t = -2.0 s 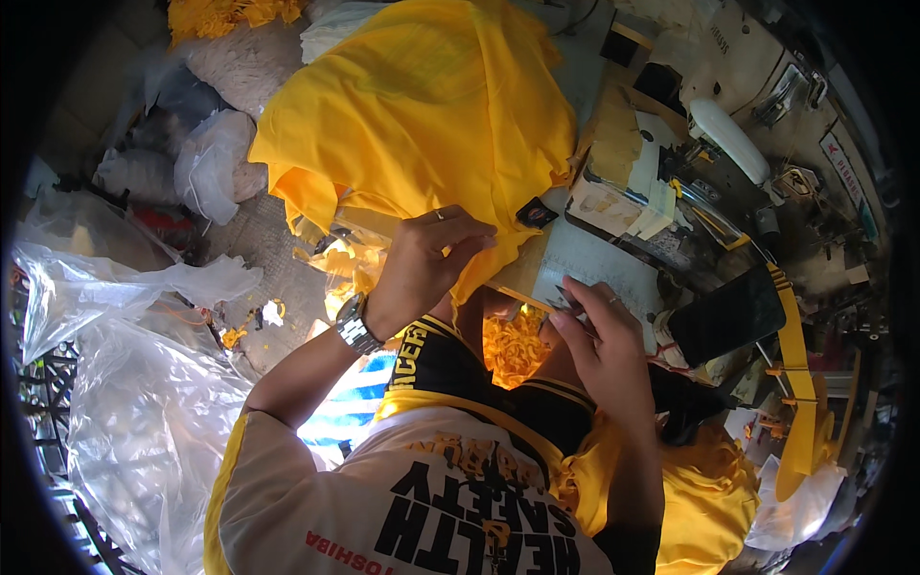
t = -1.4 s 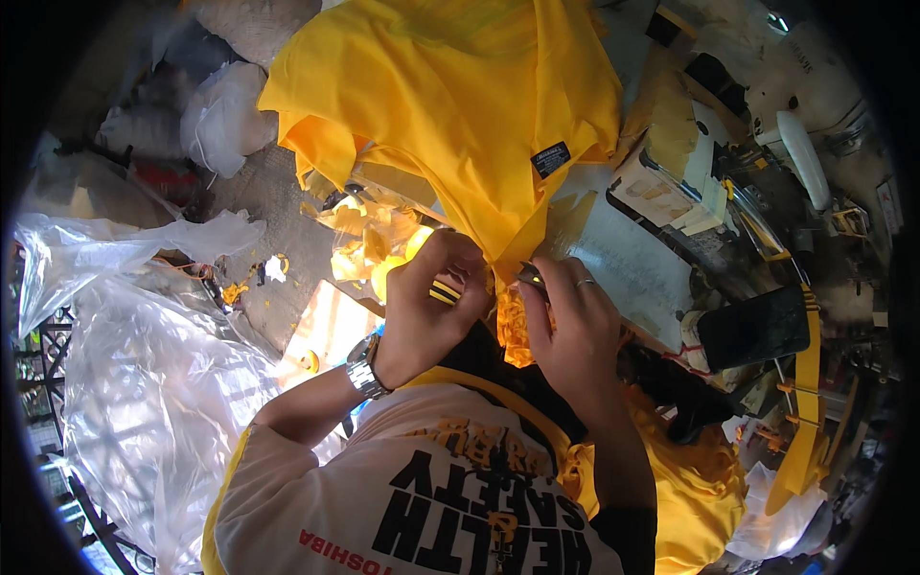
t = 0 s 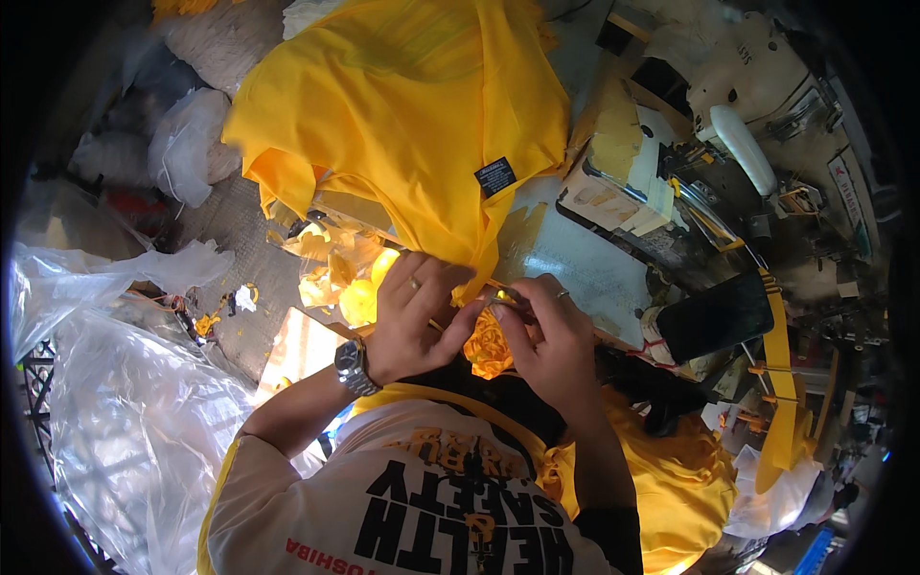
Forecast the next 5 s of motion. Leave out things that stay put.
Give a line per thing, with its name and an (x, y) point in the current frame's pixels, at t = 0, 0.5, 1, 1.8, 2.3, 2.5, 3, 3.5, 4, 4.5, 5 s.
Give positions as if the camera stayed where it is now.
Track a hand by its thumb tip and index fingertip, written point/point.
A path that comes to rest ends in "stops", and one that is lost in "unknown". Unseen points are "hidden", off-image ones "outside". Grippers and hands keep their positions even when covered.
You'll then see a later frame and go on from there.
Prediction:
yellow T-shirt: (417, 129) (400, 132) (417, 119) (490, 138) (498, 146) (493, 143) (430, 143) (443, 145) (441, 148) (465, 140) (495, 140)
metal thread snips: (507, 298) (489, 218) hidden hidden (615, 301) (609, 307) (607, 325) (605, 344) (611, 337) (617, 330) hidden
small yellow fabric scrap: hidden hidden hidden hidden (595, 282) (609, 269) (631, 288) (642, 263) (643, 206) (639, 203) hidden
left hand: (465, 303)/(464, 280) (246, 351)/(267, 320) (548, 251)/(582, 227) (513, 306)/(539, 265) (551, 291)/(566, 279) (553, 290)/(596, 281) (566, 321)/(626, 300) (575, 308)/(634, 277) (589, 270)/(645, 221) (584, 270)/(636, 219) (529, 297)/(557, 266)
right hand: (498, 313)/(510, 292) (523, 163)/(488, 168) (565, 277)/(564, 275) (559, 299)/(557, 299) (599, 297)/(610, 291) (596, 314)/(606, 288) (596, 313)/(585, 307) (608, 324)/(598, 321) (571, 339)/(581, 319) (581, 337)/(597, 308) (551, 282)/(562, 292)

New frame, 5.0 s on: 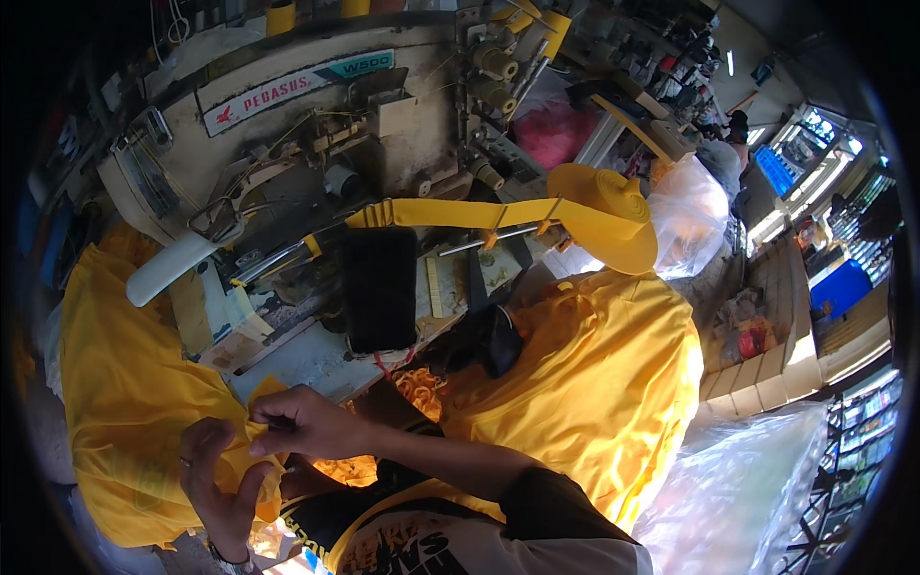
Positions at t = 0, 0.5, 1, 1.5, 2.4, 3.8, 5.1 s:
yellow T-shirt: (144, 431) (142, 426) (140, 432) (141, 433) (139, 439) (162, 423) (217, 438)
left hand: (262, 461)/(239, 438) (243, 441)/(229, 431) (212, 423)/(210, 422) (229, 441)/(222, 407) (46, 361)/(45, 352) (70, 378)/(74, 369) (210, 306)/(212, 286)
right hand: (256, 441)/(276, 429) (239, 436)/(257, 435) (245, 433)/(265, 434) (229, 422)/(239, 417) (234, 509)/(239, 501) (220, 457)/(216, 446) (313, 444)/(318, 450)

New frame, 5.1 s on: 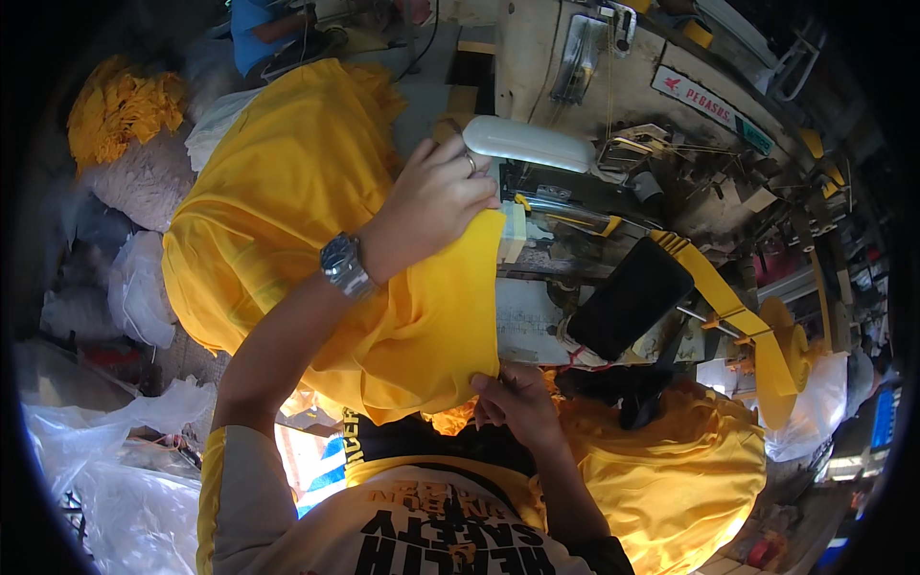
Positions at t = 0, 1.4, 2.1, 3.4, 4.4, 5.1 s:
yellow T-shirt: (388, 309) (459, 330) (448, 280) (434, 293) (456, 262) (436, 263)
metal thread snips: hidden hidden hidden hidden (542, 307) (517, 297)
left hand: (482, 200)/(496, 186) (477, 234)/(513, 202) (471, 164)/(485, 149) (496, 229)/(504, 212) (491, 179)/(491, 163) (416, 229)/(419, 212)
right hand: (471, 378)/(468, 386) (536, 375)/(528, 373) (509, 335)/(498, 312) (511, 274)/(504, 289) (515, 289)/(519, 300) (488, 287)/(485, 283)

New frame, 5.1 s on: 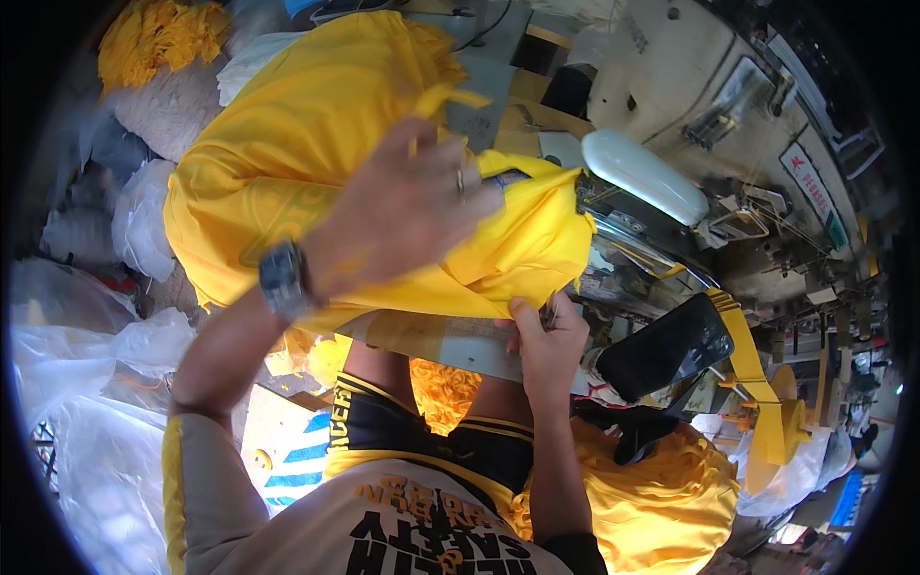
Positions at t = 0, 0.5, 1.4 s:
yellow T-shirt: (467, 259) (423, 252) (460, 283)
metal thread snips: (548, 315) (550, 323) (575, 327)
left hand: (457, 221)/(465, 203) (485, 374)/(506, 339) (408, 460)/(426, 455)
right hand: (519, 298)/(517, 292) (527, 302)/(526, 294) (546, 323)/(528, 323)

